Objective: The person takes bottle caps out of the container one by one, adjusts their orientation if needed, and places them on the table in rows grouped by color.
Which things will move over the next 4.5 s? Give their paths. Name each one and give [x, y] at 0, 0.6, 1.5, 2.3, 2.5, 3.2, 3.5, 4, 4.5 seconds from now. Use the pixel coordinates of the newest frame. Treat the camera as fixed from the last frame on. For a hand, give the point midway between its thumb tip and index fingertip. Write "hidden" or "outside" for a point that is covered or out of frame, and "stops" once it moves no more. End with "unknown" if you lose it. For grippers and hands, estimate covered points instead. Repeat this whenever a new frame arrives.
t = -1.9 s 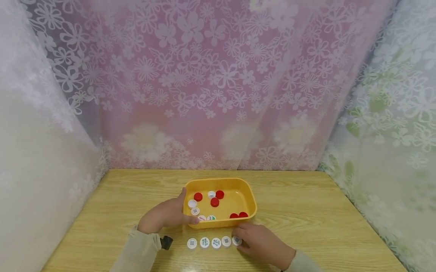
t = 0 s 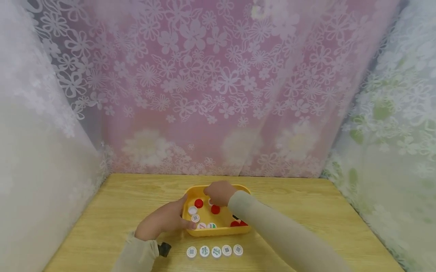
yellow plastic container: [218, 212] [217, 211] [218, 203] stops
white bottle cap with QR code: [211, 202] [213, 204] [217, 209] [199, 237] [196, 238] [189, 238] [191, 238] stops
right hand: [214, 201] [214, 204] [220, 210] [201, 239] [201, 240] [194, 238] [195, 236] [198, 238] [206, 227]

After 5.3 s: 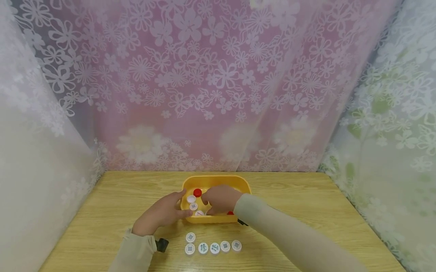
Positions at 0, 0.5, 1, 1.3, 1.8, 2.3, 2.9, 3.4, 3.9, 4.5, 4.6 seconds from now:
white bottle cap with green logo: hidden hidden [213, 200] [218, 194] [227, 198] [220, 214] [203, 234] stops
right hand: [212, 212] [214, 213] [216, 203] [218, 195] [230, 197] [219, 214] [209, 236] [208, 236] [209, 238] [207, 236] [208, 227]

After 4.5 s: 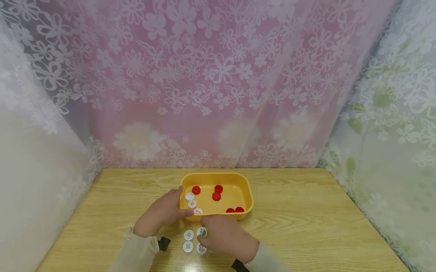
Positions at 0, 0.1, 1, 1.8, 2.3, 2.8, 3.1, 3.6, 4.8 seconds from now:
white bottle cap with red print: [198, 212] [198, 212] hidden hidden [201, 213] [208, 207] [214, 230] stops
right hand: [205, 233] [205, 225] [200, 218] [198, 222] [204, 218] [210, 209] [220, 232] [219, 235] [217, 220]

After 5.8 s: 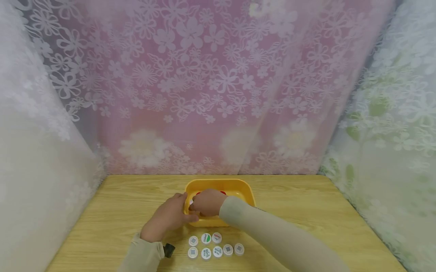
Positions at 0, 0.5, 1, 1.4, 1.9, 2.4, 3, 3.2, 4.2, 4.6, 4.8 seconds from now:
white bottle cap with QR code: [200, 207] [205, 204] [209, 201] [221, 198] [229, 209] [229, 234] [225, 236] stops
right hand: [201, 213] [203, 211] [213, 204] [225, 201] [234, 213] [235, 235] [232, 237] [233, 236] [213, 205] [204, 200] [201, 197]

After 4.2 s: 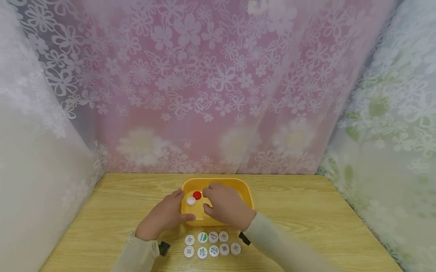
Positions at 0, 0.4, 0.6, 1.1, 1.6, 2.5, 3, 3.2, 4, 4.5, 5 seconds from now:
plain white bottle cap: [191, 201] [191, 201] [191, 201] hidden hidden [238, 210] [250, 234] [248, 236] [240, 236] [234, 234] [232, 235]
right hand: [210, 204] [201, 199] [198, 196] [194, 200] [194, 203] [240, 213] [250, 236] [249, 238] [241, 234] [236, 237] [242, 229]

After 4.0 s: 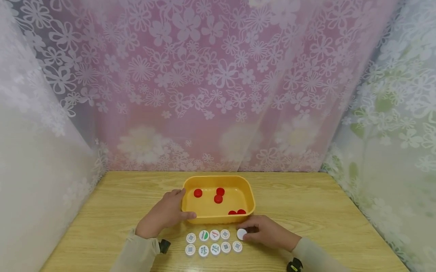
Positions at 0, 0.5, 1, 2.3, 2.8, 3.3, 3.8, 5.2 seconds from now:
red bottle cap: [241, 212] [241, 212] [241, 212] hidden hidden hidden [220, 182] [191, 268]
right hand: [243, 232] [238, 235] [244, 228] [240, 210] [234, 209] [231, 208] [220, 185] outside

